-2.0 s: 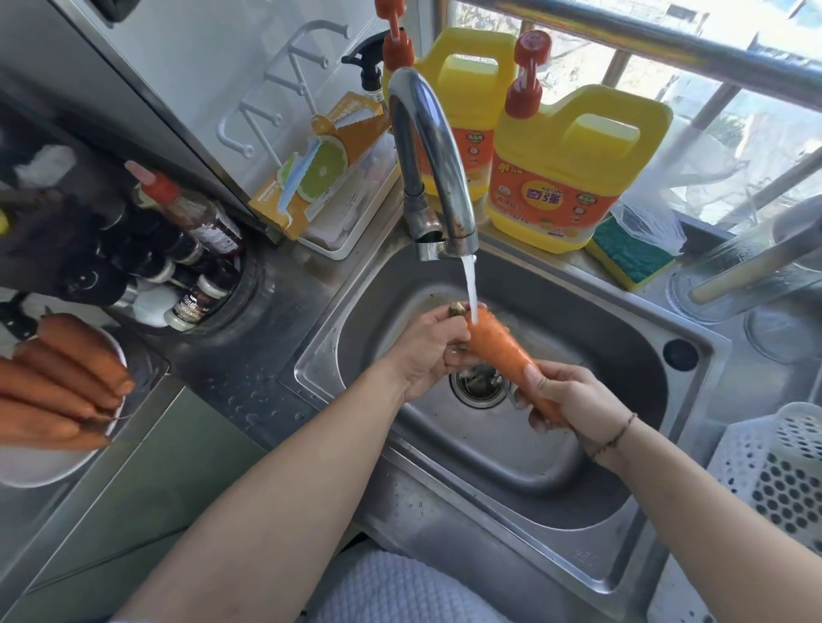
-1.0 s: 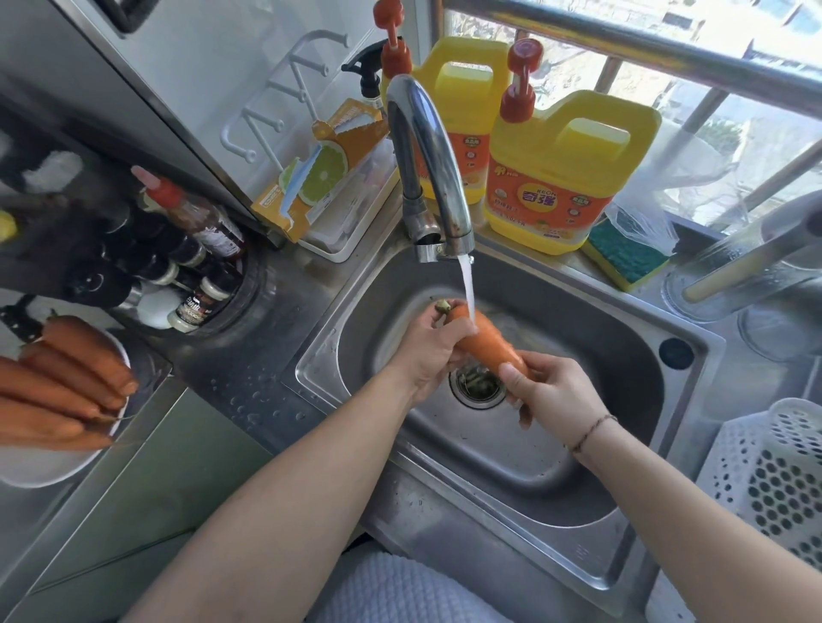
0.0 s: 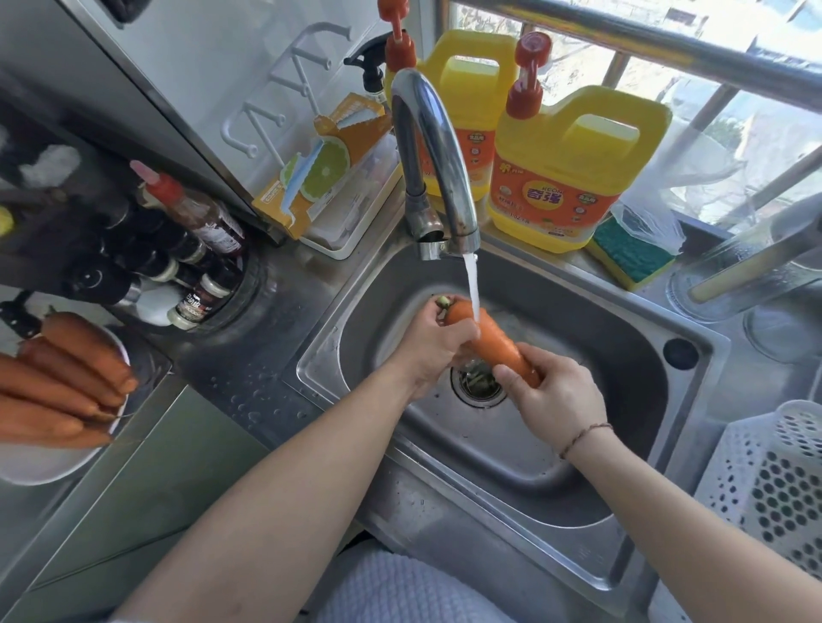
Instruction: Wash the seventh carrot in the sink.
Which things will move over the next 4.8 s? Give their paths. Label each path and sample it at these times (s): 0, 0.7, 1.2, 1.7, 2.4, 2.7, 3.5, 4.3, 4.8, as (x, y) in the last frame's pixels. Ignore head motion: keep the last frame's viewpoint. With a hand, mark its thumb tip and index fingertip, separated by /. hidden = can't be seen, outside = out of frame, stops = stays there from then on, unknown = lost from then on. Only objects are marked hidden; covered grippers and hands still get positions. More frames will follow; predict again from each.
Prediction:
orange carrot: (495, 343) (504, 352) (507, 347) (495, 326) (464, 322) (453, 323) (464, 329) (468, 326) (462, 318)
left hand: (482, 330)/(472, 308) (472, 330)/(479, 319) (473, 318)/(474, 305) (496, 341)/(473, 296) (462, 312)/(430, 292) (443, 306)/(413, 292) (464, 316)/(433, 293) (446, 290)/(444, 288) (431, 285)/(432, 280)
right hand: (494, 365)/(497, 356) (521, 373)/(533, 344) (529, 368)/(534, 350) (506, 356)/(522, 334) (489, 332)/(483, 329) (508, 324)/(502, 338) (473, 336)/(477, 339) (469, 319)/(482, 336) (487, 342)/(479, 325)

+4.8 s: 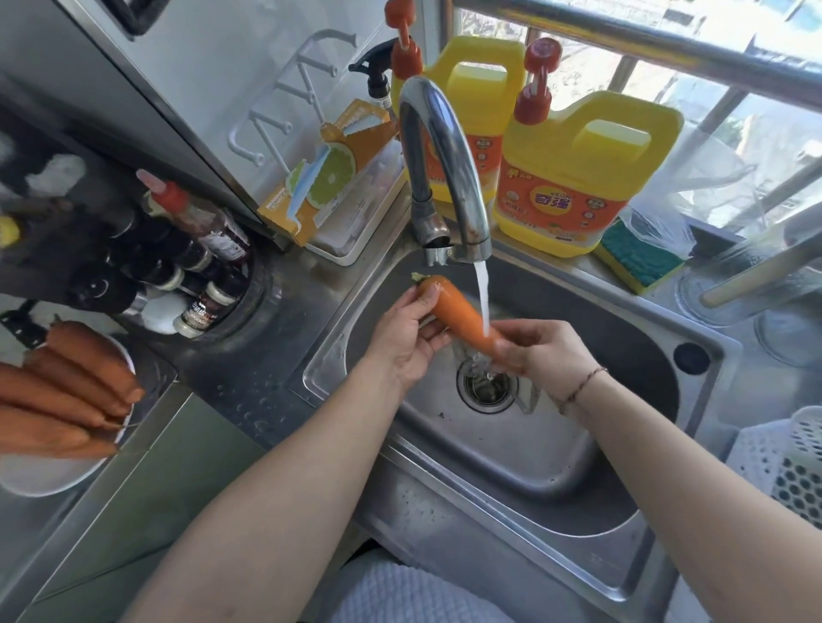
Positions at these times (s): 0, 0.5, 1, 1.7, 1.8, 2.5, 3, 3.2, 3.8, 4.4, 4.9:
orange carrot: (470, 325) (491, 323) (484, 333) (487, 346) (486, 347) (492, 355) (494, 350) (483, 347) (480, 329) (482, 332) (485, 345)
left hand: (438, 292)/(440, 286) (439, 289)/(450, 288) (443, 302)/(451, 300) (455, 305)/(451, 306) (451, 307)/(448, 305) (453, 314)/(460, 316) (454, 306)/(463, 311) (437, 300)/(448, 303) (436, 292)/(443, 277) (453, 293)/(453, 290) (454, 304)/(455, 296)
right hand: (496, 349)/(487, 332) (513, 353)/(520, 328) (493, 343)/(493, 325) (509, 348)/(522, 377) (507, 349)/(512, 376) (467, 319)/(470, 337) (470, 309)/(470, 320) (485, 355)/(473, 332) (480, 321)/(472, 345) (472, 312)/(483, 315) (477, 333)/(480, 325)

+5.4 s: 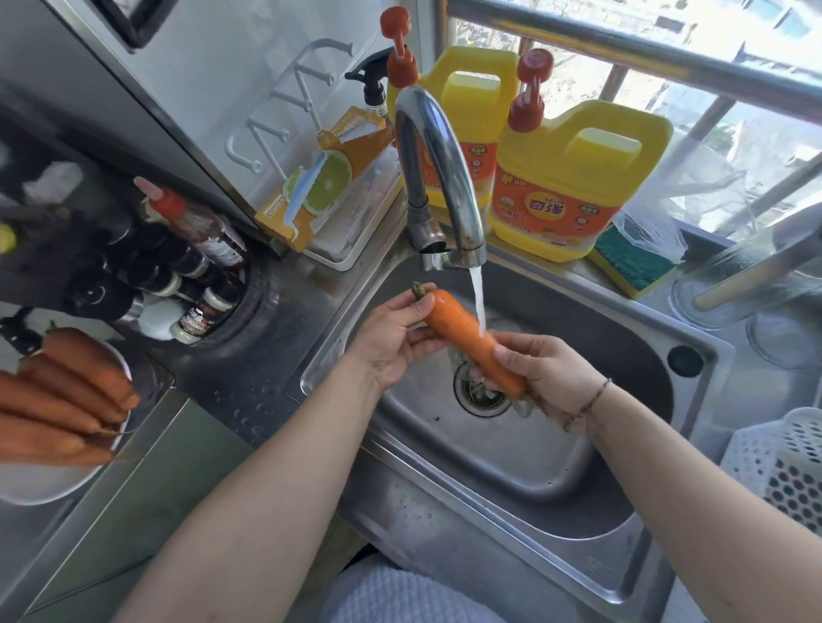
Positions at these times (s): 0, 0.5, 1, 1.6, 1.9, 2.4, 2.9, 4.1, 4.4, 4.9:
orange carrot: (475, 342) (480, 335) (467, 338) (461, 327) (457, 328) (458, 327) (481, 321) (471, 357) (452, 344) (466, 332)
left hand: (435, 298)/(440, 290) (441, 294)/(433, 311) (431, 292)/(421, 301) (416, 284)/(408, 294) (411, 286)/(407, 291) (408, 292)/(409, 294) (445, 305)/(457, 283) (435, 332)/(432, 306) (414, 330)/(411, 304) (430, 313)/(427, 282)
right hand: (494, 352)/(479, 337) (477, 343)/(486, 319) (494, 338)/(476, 339) (491, 343)/(482, 330) (483, 352)/(471, 340) (480, 338)/(479, 344) (474, 331)/(475, 304) (480, 333)/(486, 336) (511, 333)/(495, 321) (501, 348)/(491, 340)

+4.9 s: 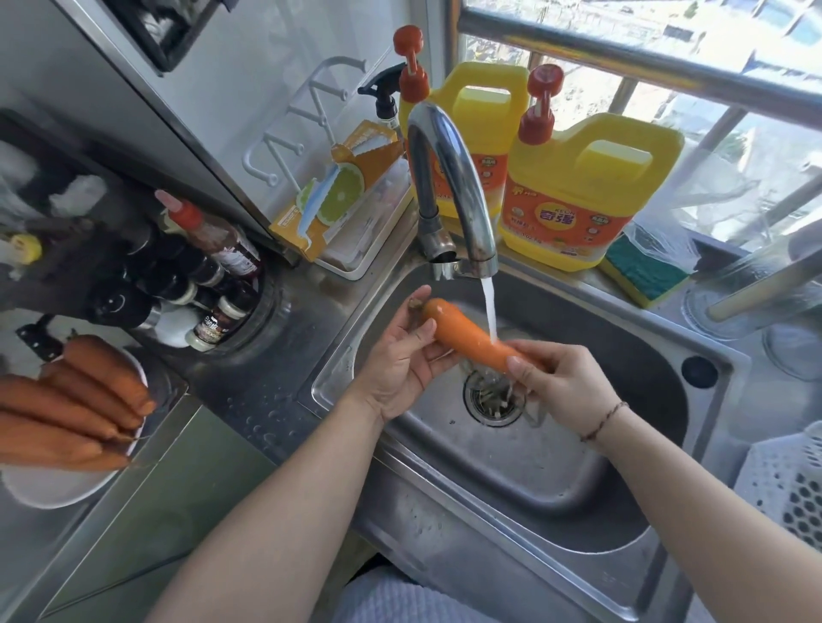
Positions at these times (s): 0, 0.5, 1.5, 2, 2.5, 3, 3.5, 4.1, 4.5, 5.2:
orange carrot: (477, 342) (479, 339) (470, 343) (470, 338) (467, 330) (436, 317) (438, 323) (433, 339) (423, 340) (462, 338)
left hand: (441, 322)/(437, 291) (497, 342)/(438, 290) (464, 301)/(462, 307) (458, 295)/(444, 307) (445, 295)/(440, 299) (416, 285)/(408, 285) (417, 291)/(403, 300) (421, 299)/(427, 311) (408, 301)/(408, 308) (440, 321)/(436, 299)
right hand: (511, 358)/(502, 349) (497, 376)/(497, 351) (498, 380)/(472, 363) (488, 362)/(484, 360) (509, 351)/(494, 363) (502, 353)/(501, 373) (498, 330)/(506, 356) (506, 350)/(518, 383) (500, 386)/(483, 351) (499, 369)/(499, 345)

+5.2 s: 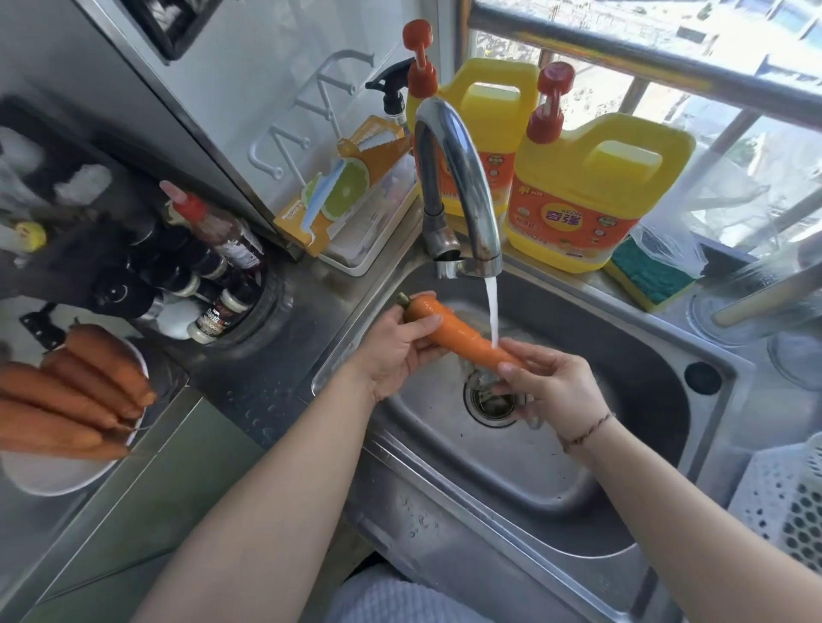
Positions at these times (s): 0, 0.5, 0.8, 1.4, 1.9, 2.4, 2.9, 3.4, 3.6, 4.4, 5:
orange carrot: (464, 338) (480, 341) (487, 343) (485, 351) (496, 350) (496, 355) (497, 356) (469, 353) (448, 352) (481, 350) (481, 361)
left hand: (442, 320)/(439, 297) (484, 328)/(451, 303) (492, 311)/(453, 313) (515, 358)/(456, 308) (487, 368)/(470, 325) (466, 304)/(471, 307) (497, 337)/(486, 310) (442, 309)/(442, 313) (416, 309)/(415, 312) (495, 341)/(465, 323) (455, 299)/(460, 324)
right hand: (500, 370)/(501, 345) (496, 387)/(505, 347) (504, 390)/(511, 353) (501, 405)/(507, 376) (510, 407)/(517, 378) (506, 414)/(517, 378) (512, 416)/(525, 377) (487, 379)/(484, 352) (492, 346)/(478, 334) (501, 384)/(495, 360) (490, 396)/(502, 362)

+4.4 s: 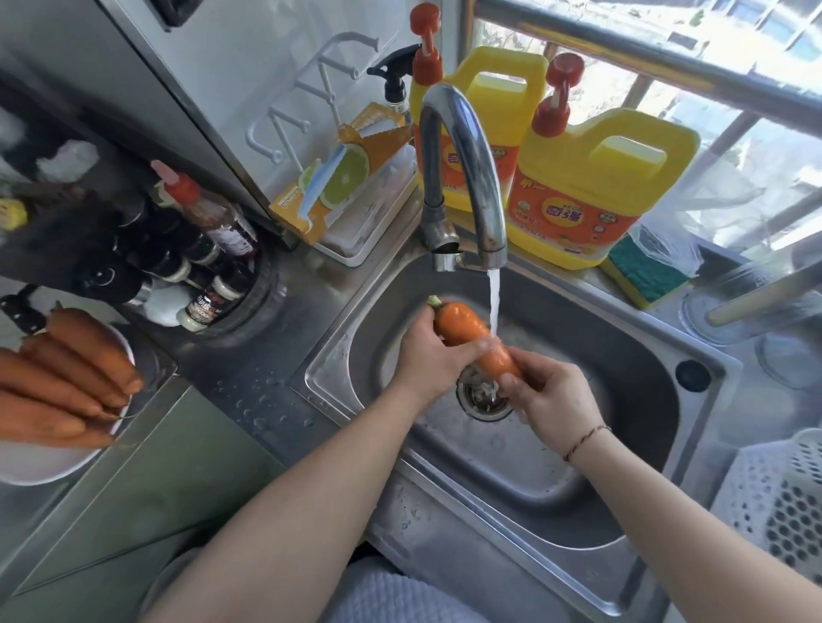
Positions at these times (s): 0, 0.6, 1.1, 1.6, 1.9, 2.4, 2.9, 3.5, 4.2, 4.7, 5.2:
orange carrot: (479, 343) (479, 355) (450, 318) (465, 314) (470, 320) (485, 331) (488, 331) (475, 329) (468, 337) (507, 339) (481, 356)
left hand: (494, 335)/(463, 316) (454, 291)/(458, 317) (430, 292)/(422, 288) (459, 318)/(443, 295) (477, 311)/(447, 291) (493, 317)/(453, 287) (471, 309)/(450, 292) (442, 296)/(442, 295) (425, 294)/(437, 292) (489, 326)/(482, 298) (430, 311)/(437, 309)
right hand: (497, 378)/(492, 353) (487, 390)/(499, 356) (490, 358)/(485, 325) (503, 345)/(492, 371) (502, 351)/(485, 370) (518, 362)/(489, 378) (512, 366)/(520, 399) (509, 363)/(510, 334) (515, 370)/(500, 356) (546, 380)/(538, 363) (514, 379)/(503, 396)

